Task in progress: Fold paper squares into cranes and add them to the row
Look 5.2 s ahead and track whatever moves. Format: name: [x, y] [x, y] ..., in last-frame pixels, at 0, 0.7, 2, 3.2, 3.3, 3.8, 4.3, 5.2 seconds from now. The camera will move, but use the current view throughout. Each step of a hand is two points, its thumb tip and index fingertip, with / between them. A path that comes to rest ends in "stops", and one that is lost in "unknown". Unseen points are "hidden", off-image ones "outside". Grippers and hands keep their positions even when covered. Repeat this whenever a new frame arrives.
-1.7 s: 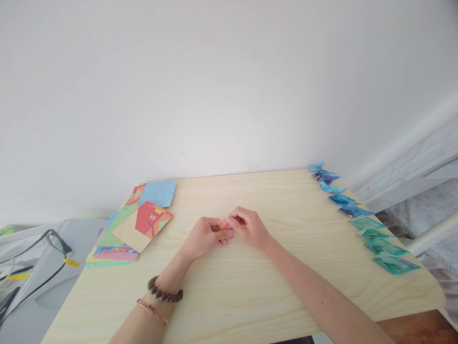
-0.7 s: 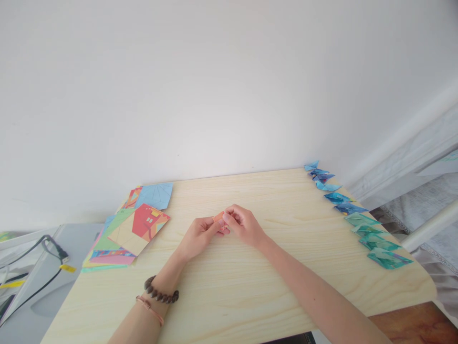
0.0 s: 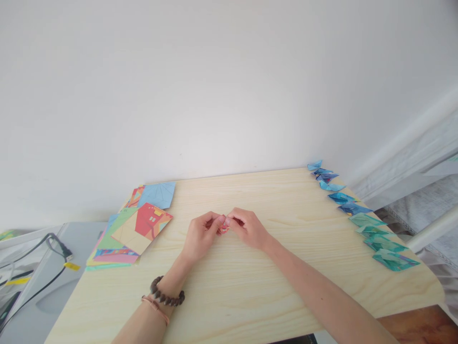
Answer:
red and orange folded paper: [224, 226] [223, 218] [225, 220] [226, 221] [226, 220] [223, 211] stops
left hand: [224, 220]/[224, 226] [223, 218]/[224, 216] [218, 215]/[219, 215] [220, 216]/[220, 216] [218, 216]/[219, 216] [210, 211]/[211, 210] [204, 208]/[207, 209] [224, 219]/[220, 210]
right hand: [229, 220]/[231, 228] [230, 217]/[235, 227] [232, 216]/[230, 216] [232, 217]/[230, 218] [233, 215]/[231, 216] [239, 209]/[237, 209] [238, 208]/[238, 209] [231, 217]/[236, 213]

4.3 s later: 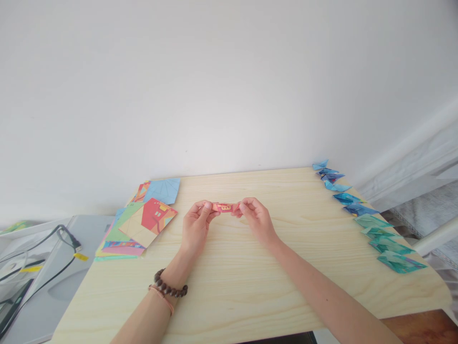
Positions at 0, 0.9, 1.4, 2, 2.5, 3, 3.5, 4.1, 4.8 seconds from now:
red and orange folded paper: [225, 207] [227, 210] [228, 214] [229, 211] [225, 218] [230, 224] [229, 226] stops
left hand: [209, 204]/[212, 205] [228, 216]/[224, 207] [226, 215]/[223, 216] [223, 212]/[223, 211] [227, 224]/[227, 222] [229, 229]/[228, 228] [227, 231]/[228, 233] [225, 231]/[226, 232] [221, 232]/[228, 235]
right hand: [243, 206]/[242, 206] [236, 214]/[240, 210] [232, 217]/[236, 216] [237, 207]/[234, 213] [232, 221]/[235, 221] [235, 230]/[236, 229] [237, 231]/[238, 234] [240, 230]/[244, 234] [240, 231]/[242, 238]

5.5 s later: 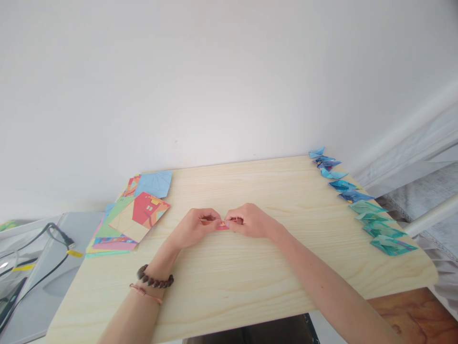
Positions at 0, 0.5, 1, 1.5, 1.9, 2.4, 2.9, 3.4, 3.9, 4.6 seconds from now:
red and orange folded paper: [223, 225] [223, 220] [223, 221] [224, 219] [224, 219] [223, 222] [225, 213] [217, 210] [216, 215] [221, 222]
left hand: [221, 222]/[221, 226] [222, 219]/[222, 222] [217, 219]/[221, 224] [218, 221]/[220, 223] [221, 225]/[221, 226] [216, 225]/[223, 230] [212, 214]/[213, 216] [218, 214]/[219, 224] [222, 212]/[217, 232] [219, 219]/[213, 237]
right hand: [230, 223]/[231, 229] [228, 220]/[229, 225] [231, 217]/[227, 224] [232, 215]/[224, 217] [230, 225]/[232, 228] [230, 220]/[231, 229] [235, 212]/[233, 219] [230, 209]/[225, 220] [229, 221]/[234, 237] [230, 227]/[239, 239]

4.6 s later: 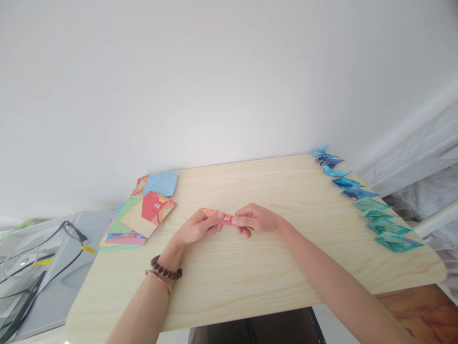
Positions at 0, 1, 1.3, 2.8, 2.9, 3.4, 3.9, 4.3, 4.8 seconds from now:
red and orange folded paper: [225, 218] [227, 218] [227, 215] [228, 202] [228, 201] [227, 204] [228, 208] stops
left hand: [223, 215]/[217, 232] [216, 205]/[213, 230] [213, 205]/[204, 228] [216, 205]/[218, 200] [214, 203]/[218, 200] [217, 207]/[218, 204] [219, 209]/[221, 210] [221, 210]/[222, 211] [222, 211]/[225, 213]
right hand: [234, 222]/[242, 235] [236, 220]/[244, 237] [237, 217]/[240, 235] [244, 200]/[239, 199] [244, 200]/[239, 199] [241, 204]/[237, 204] [240, 207]/[235, 208] [241, 208]/[236, 210] [239, 210]/[231, 209]

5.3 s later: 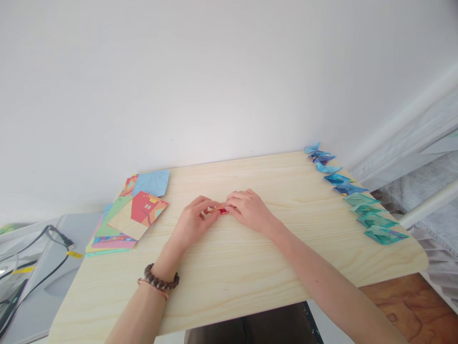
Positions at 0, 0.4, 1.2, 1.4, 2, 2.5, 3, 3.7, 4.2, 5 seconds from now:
red and orange folded paper: [223, 209] [223, 211] [223, 205] [219, 201] [221, 202] [220, 202] [221, 202] [221, 196] [220, 200] [222, 201]
left hand: [218, 212]/[221, 208] [218, 214]/[222, 209] [221, 202]/[214, 209] [214, 199]/[212, 204] [220, 200]/[215, 206] [218, 202]/[219, 204] [219, 201]/[219, 203] [209, 199]/[209, 199] [207, 201]/[206, 199] [212, 201]/[210, 200]
right hand: [228, 206]/[227, 209] [227, 207]/[227, 210] [229, 200]/[230, 204] [228, 197]/[230, 201] [225, 199]/[226, 203] [225, 200]/[227, 204] [224, 198]/[226, 202] [226, 195]/[224, 193] [235, 199]/[233, 200] [233, 201]/[232, 201]

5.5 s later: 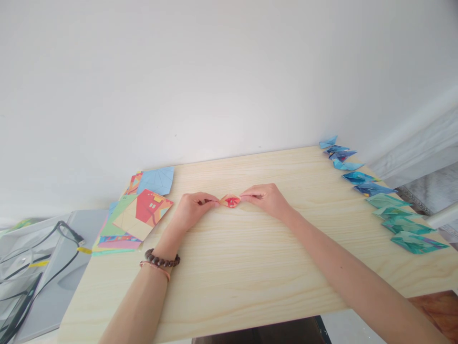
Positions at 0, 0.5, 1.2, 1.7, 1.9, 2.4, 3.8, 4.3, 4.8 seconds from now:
left hand: [218, 203]/[218, 203] [219, 202]/[218, 204] [224, 209]/[231, 207] [225, 208]/[231, 207] [227, 209]/[230, 197] [226, 209]/[232, 205] [212, 206]/[213, 204] [213, 204]/[213, 206] [212, 202]/[211, 201]

